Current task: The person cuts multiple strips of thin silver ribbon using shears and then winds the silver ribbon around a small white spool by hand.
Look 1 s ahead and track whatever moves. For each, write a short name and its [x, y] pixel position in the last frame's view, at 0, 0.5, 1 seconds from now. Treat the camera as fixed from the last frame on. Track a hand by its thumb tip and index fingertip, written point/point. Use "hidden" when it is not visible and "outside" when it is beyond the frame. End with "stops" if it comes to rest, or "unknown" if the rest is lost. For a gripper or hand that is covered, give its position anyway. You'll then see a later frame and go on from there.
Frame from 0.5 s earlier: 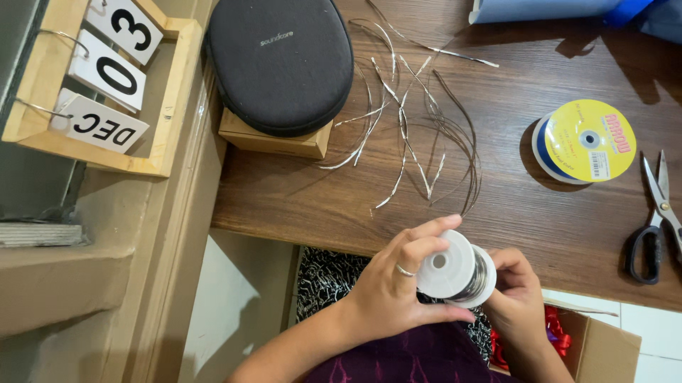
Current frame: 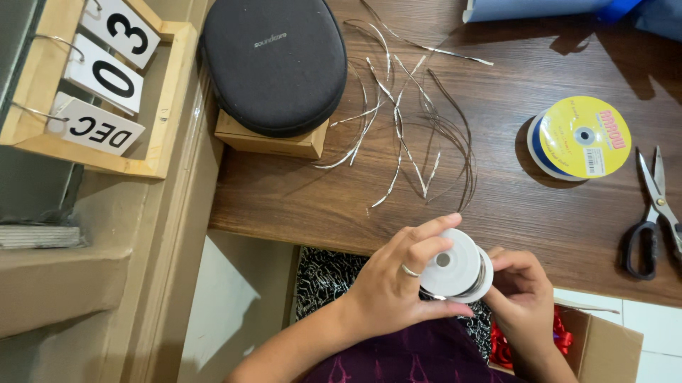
small white spool of silver ribbon: [456, 268] [457, 263] [432, 250]
left hand: [472, 315]/[447, 245] [472, 322]/[450, 237] [428, 242]/[445, 229]
right hand: [475, 281]/[492, 269] [466, 276]/[484, 267] [455, 291]/[459, 227]

